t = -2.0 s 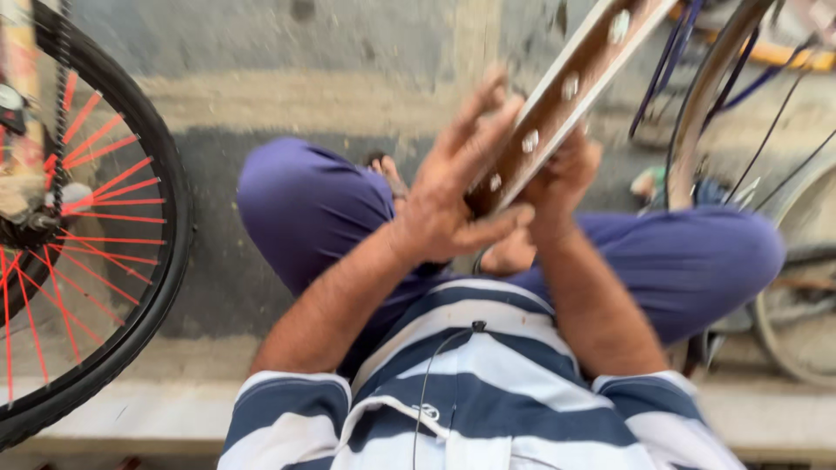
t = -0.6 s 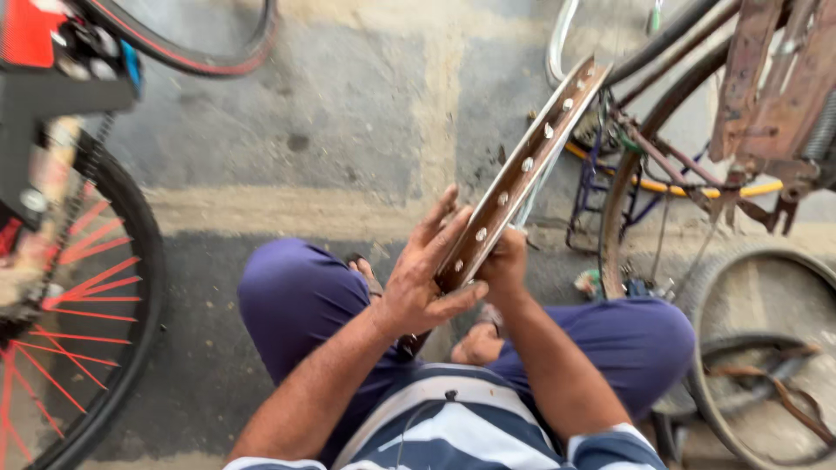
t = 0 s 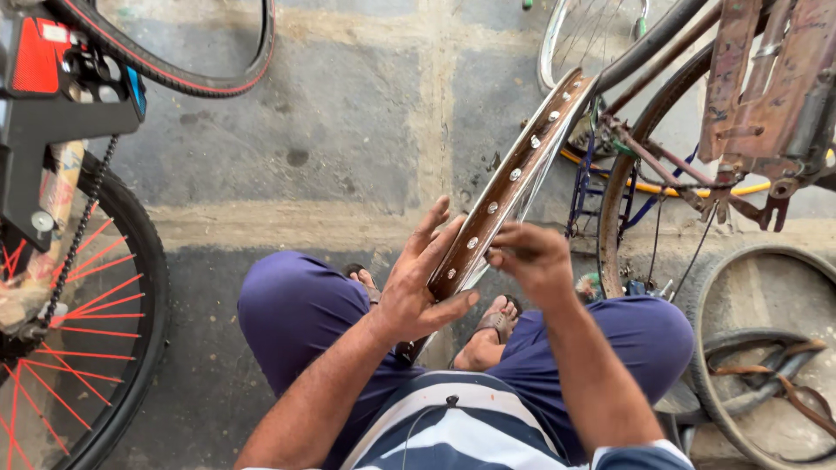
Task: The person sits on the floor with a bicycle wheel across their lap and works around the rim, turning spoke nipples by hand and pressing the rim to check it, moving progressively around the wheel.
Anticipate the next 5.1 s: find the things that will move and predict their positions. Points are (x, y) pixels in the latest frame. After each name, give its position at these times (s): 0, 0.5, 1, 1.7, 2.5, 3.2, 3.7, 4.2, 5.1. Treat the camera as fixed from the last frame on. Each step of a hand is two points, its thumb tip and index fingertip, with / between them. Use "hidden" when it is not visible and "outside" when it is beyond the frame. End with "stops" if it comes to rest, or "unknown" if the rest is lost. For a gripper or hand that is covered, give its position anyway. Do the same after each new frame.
rusty spoked bicycle wheel without tire: (507, 196) (507, 207) (501, 204) (493, 212) (491, 207) (495, 203) (504, 201) stops
small metal spoke key: (496, 251) (499, 261) (500, 251) (500, 234) (482, 243) (482, 234) (486, 237) (495, 242) (512, 251)
left hand: (471, 297)/(458, 217) (476, 305)/(464, 225) (475, 302)/(460, 223) (472, 272)/(462, 188) (465, 285)/(452, 202) (468, 282)/(457, 199) (468, 283)/(461, 202) (472, 285)/(463, 202) (479, 297)/(470, 208)
right hand: (477, 261)/(479, 236) (476, 262)/(474, 248) (471, 260)/(471, 239) (487, 250)/(499, 234) (472, 249)/(477, 225) (471, 245)/(477, 218) (466, 242)/(475, 214) (472, 249)/(472, 214) (492, 232)/(514, 224)

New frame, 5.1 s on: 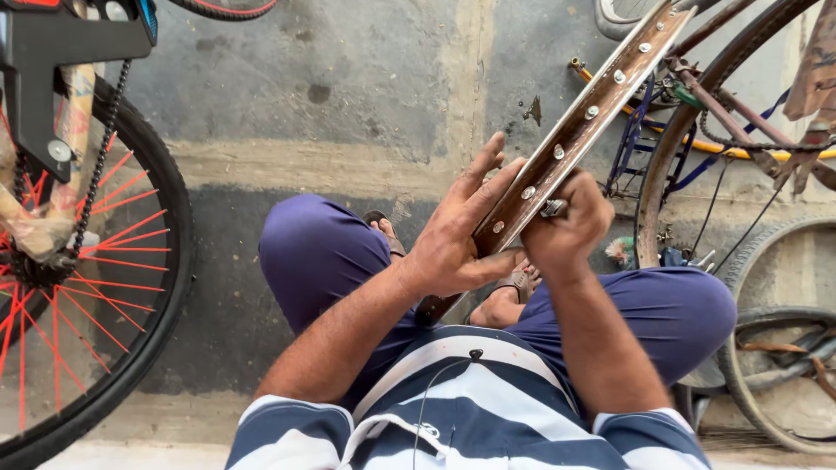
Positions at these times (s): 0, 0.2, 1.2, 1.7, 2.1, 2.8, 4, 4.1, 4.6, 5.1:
rusty spoked bicycle wheel without tire: (559, 153) (556, 153) (560, 150) (554, 164) (553, 164) (554, 155) (556, 160) (557, 160) (567, 163) (579, 167)
small metal spoke key: (553, 208) (552, 208) (552, 213) hidden hidden (547, 199) (537, 190) (539, 192) (549, 207) (560, 221)
left hand: (516, 257)/(517, 158) (513, 258)/(514, 161) (533, 249)/(528, 143) (526, 244)/(523, 150) (527, 256)/(522, 156) (506, 235)/(505, 151) (514, 244)/(514, 149) (515, 245)/(517, 148) (520, 257)/(524, 162) (522, 268)/(533, 174)
right hand: (532, 185)/(558, 178) (530, 217)/(535, 175) (530, 208)/(552, 184) (530, 221)/(538, 199) (515, 231)/(513, 203) (536, 197)/(541, 181) (529, 191)/(536, 167) (526, 190)/(540, 167) (528, 201)/(548, 176) (540, 205)/(569, 190)

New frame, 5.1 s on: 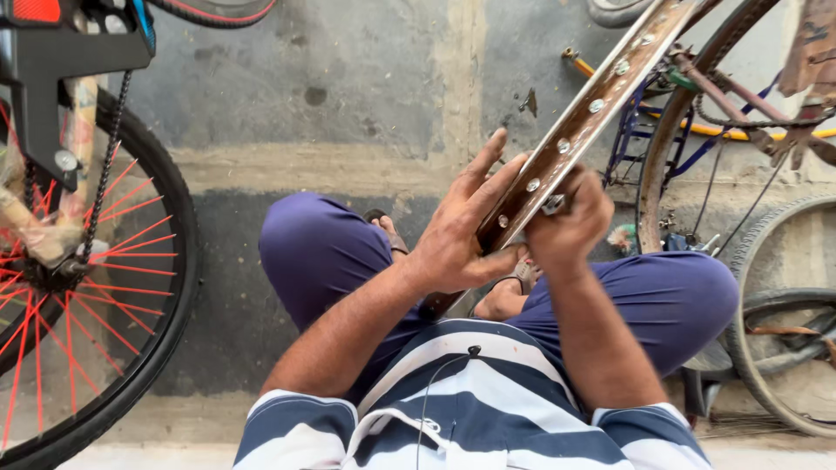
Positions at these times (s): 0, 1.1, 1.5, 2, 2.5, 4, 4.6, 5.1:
rusty spoked bicycle wheel without tire: (564, 146) (545, 132) (553, 140) (563, 136) (572, 133) (567, 133) (570, 141) (571, 142)
small metal spoke key: (553, 204) hidden hidden (513, 167) (520, 176) (557, 194) (554, 197) hidden
left hand: (514, 250)/(519, 154) (508, 224)/(503, 127) (514, 232)/(510, 134) (509, 226)/(502, 134) (514, 228)/(505, 137) (518, 244)/(520, 147) stops
right hand: (532, 190)/(560, 173) (516, 166)/(521, 144) (515, 179)/(521, 146) (498, 179)/(484, 158) (518, 176)/(537, 145) (533, 184)/(558, 170) (524, 198)/(526, 170) (531, 215)/(519, 181)

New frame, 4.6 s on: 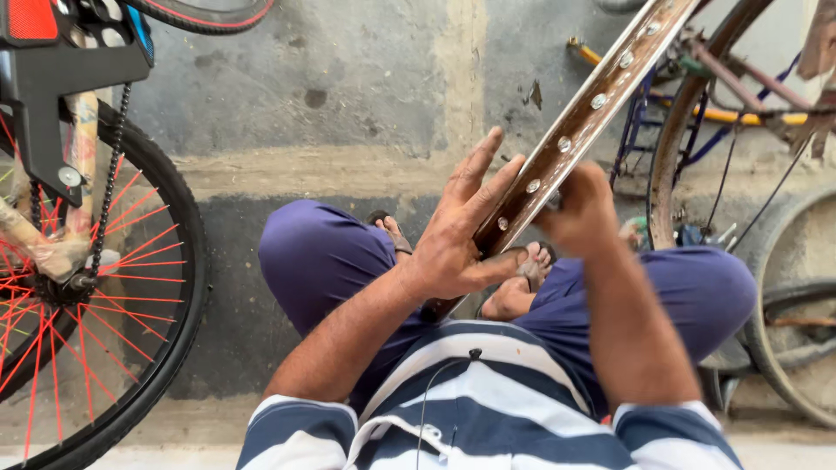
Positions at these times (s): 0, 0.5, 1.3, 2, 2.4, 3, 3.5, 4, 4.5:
small metal spoke key: (554, 200) hidden hidden hidden (546, 189) hidden hidden (526, 190) (529, 186)
left hand: (523, 255)/(516, 160) (520, 252)/(516, 157) (519, 253)/(517, 157) (517, 252)/(521, 159) (510, 245)/(508, 152) (517, 237)/(512, 191) (496, 265)/(489, 234) (534, 221)/(525, 168) (522, 221)/(513, 171)
right hand: (523, 201)/(523, 172) (529, 219)/(516, 185) (521, 218)/(516, 183) (519, 198)/(519, 172) (514, 196)/(517, 167) (557, 174)/(551, 162) (568, 171)/(565, 154) (507, 190)/(525, 149) (505, 204)/(517, 175)

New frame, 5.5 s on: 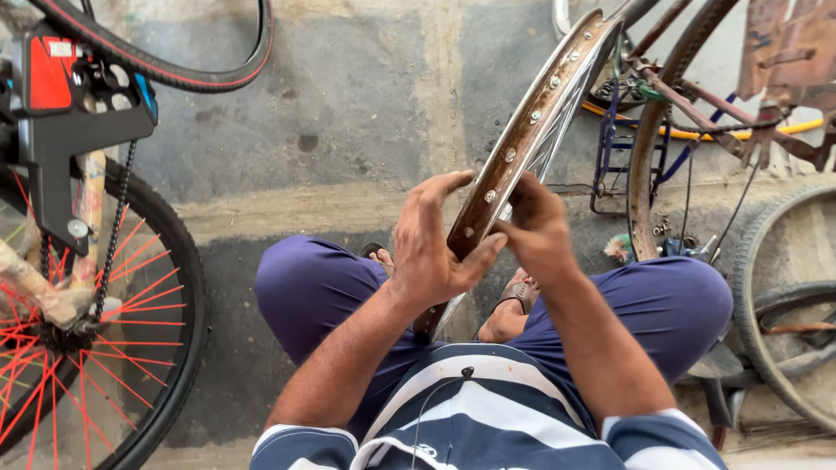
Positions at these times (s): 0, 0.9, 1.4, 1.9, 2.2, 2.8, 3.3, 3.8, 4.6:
rusty spoked bicycle wheel without tire: (516, 159) (495, 203) (506, 183) (517, 160) (517, 158) (521, 159) (535, 168) (534, 160) (537, 167)
small metal spoke key: (506, 213) (513, 219) (517, 223) (523, 220) (527, 218) (509, 214) hidden hidden hidden
left hand: (501, 238)/(459, 176) (505, 257)/(464, 228) (505, 250)/(463, 230) (511, 247)/(469, 219) (509, 244)/(467, 218) (507, 245)/(466, 221) (539, 192)/(533, 113) (487, 249)/(481, 208) (487, 249)/(479, 209)
right hand: (492, 213)/(498, 178) (485, 222)/(491, 189) (490, 197)/(518, 176) (487, 208)/(491, 186) (506, 190)/(535, 180) (484, 224)/(474, 196) (498, 218)/(494, 205) (507, 205)/(499, 200) (475, 226)/(471, 200)

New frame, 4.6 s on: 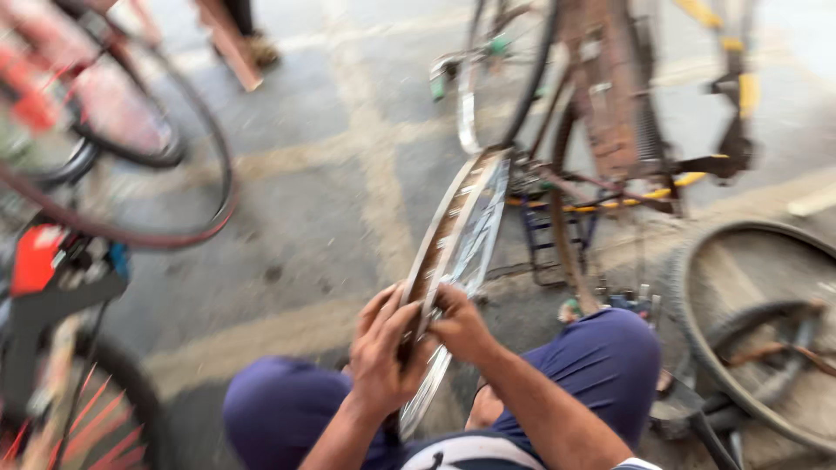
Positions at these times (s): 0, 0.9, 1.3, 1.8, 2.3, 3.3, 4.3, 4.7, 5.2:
rusty spoked bicycle wheel without tire: (451, 261) (445, 262) (447, 263) (447, 253) (440, 253) (451, 253) (438, 259) (423, 262) (438, 261)
left hand: (429, 336)/(413, 304) (428, 335)/(394, 288) (444, 348)/(405, 279) (444, 341)/(404, 274) (444, 338)/(407, 273) (452, 349)/(411, 279) (439, 343)/(398, 279) (432, 334)/(393, 272) (441, 337)/(398, 271)
right hand: (423, 321)/(414, 298) (412, 324)/(404, 311) (429, 328)/(427, 292) (443, 316)/(424, 305) (443, 308)/(430, 289) (442, 310)/(440, 297) (433, 323)/(420, 304) (430, 301)/(427, 288) (432, 299)/(438, 276)

